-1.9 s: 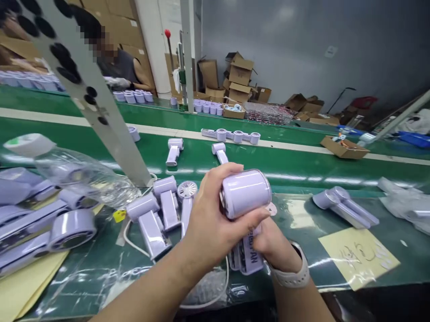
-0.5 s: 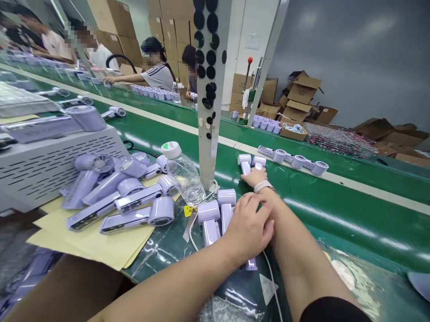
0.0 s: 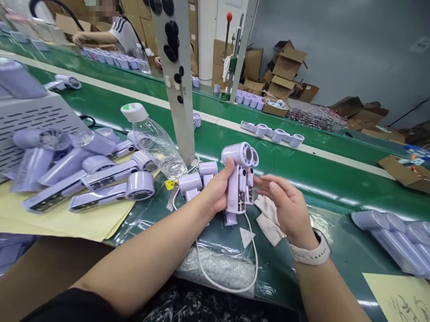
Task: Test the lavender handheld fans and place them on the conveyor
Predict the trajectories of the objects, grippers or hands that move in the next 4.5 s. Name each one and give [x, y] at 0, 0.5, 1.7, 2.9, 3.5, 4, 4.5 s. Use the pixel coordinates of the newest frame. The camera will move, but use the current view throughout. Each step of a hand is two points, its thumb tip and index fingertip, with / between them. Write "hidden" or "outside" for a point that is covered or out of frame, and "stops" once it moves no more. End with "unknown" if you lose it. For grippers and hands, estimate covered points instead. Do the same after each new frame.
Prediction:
lavender handheld fan: [236, 174] [242, 159] hidden [306, 167] [292, 172] [282, 171] [282, 175]
lavender handheld fan: [251, 174] [242, 157] [247, 160] [306, 181] [296, 182] [302, 184] [304, 184]
white charging cable: [228, 291] [231, 299] [225, 301] [236, 290] stops
left hand: [231, 151]/[247, 170] [208, 142]/[232, 163] [209, 168]/[239, 179] [262, 189]/[256, 171] [266, 193]/[261, 177] [260, 183]/[254, 173] [264, 183]/[254, 181]
right hand: [259, 184]/[251, 184] [236, 209]/[235, 212] [249, 197]/[244, 216] [277, 197]/[276, 187] [275, 196]/[275, 184] [276, 192]/[274, 188] [276, 193]/[274, 186]

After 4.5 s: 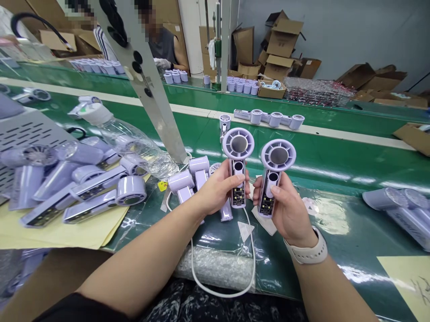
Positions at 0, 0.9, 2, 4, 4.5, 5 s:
lavender handheld fan: [238, 165] [238, 172] [252, 177] [170, 167] hidden [339, 186]
lavender handheld fan: [273, 174] hidden hidden hidden hidden [389, 194]
lavender handheld fan: [224, 206] [224, 206] [224, 206] [224, 206] [224, 194] [223, 182]
left hand: [250, 175]/[243, 172] [232, 162]/[235, 164] [253, 183]/[253, 170] [193, 166]/[226, 156] unknown
right hand: [267, 183]/[266, 176] [286, 171]/[267, 169] [304, 177]/[290, 164] unknown

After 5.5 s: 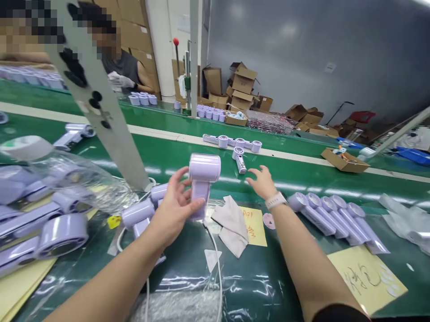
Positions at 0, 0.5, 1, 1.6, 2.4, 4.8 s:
lavender handheld fan: [202, 182] [188, 191] [161, 188] [157, 195] [153, 202] [153, 285]
lavender handheld fan: [239, 160] [207, 181] [169, 183] [163, 185] [163, 187] hidden
white charging cable: [220, 291] [220, 291] outside outside outside outside
left hand: [207, 197]/[191, 175] [174, 178]/[192, 185] [132, 174]/[174, 184] [128, 185]/[173, 196] [117, 197]/[175, 204] outside
right hand: [249, 179]/[251, 172] [213, 190]/[203, 189] [189, 238]/[191, 238] [184, 231]/[186, 250] [193, 222]/[194, 244] unknown

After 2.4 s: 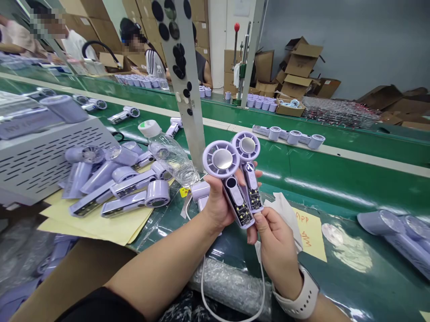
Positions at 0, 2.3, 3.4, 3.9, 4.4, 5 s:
lavender handheld fan: [228, 181] [223, 250] stops
lavender handheld fan: [249, 168] hidden hidden hidden [285, 228] [283, 230]
white charging cable: [232, 319] [224, 296] stops
left hand: [212, 171]/[242, 187] [201, 298]/[204, 287] [101, 229]/[116, 215] [104, 218]/[113, 212] [107, 239]/[119, 245] [111, 221]/[125, 215]

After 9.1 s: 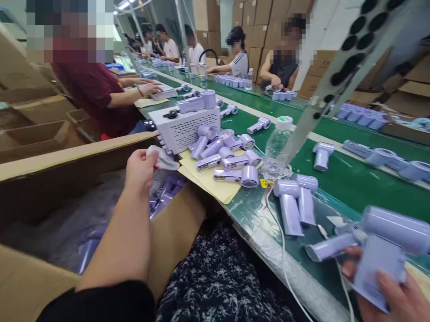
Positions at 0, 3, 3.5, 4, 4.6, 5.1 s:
lavender handheld fan: [336, 244] [336, 244] [336, 244] [336, 244] [413, 190] [394, 174]
lavender handheld fan: [322, 156] [322, 156] [322, 156] [374, 170] [372, 198] [352, 178]
white charging cable: [289, 282] [289, 282] [289, 282] [289, 282] [289, 282] [318, 320]

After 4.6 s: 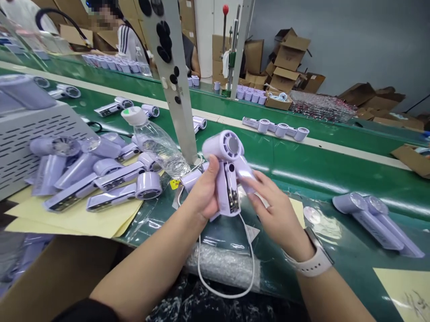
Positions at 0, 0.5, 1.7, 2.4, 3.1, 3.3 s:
lavender handheld fan: [226, 170] [213, 164] [206, 175] [239, 186] [237, 176] [238, 177]
lavender handheld fan: [245, 172] [231, 157] [227, 161] [256, 168] [277, 183] [275, 183]
white charging cable: [227, 296] [229, 300] [221, 293] [233, 286] stops
left hand: [217, 153]/[234, 157] [189, 150]/[222, 166] [182, 166]/[221, 184] [235, 189]/[238, 182] [242, 170]/[246, 177] [245, 184]/[246, 178]
right hand: [252, 189]/[243, 179] [227, 213]/[226, 218] [239, 204]/[236, 227] [252, 200]/[249, 178] [261, 197]/[266, 193] [265, 196]/[266, 192]

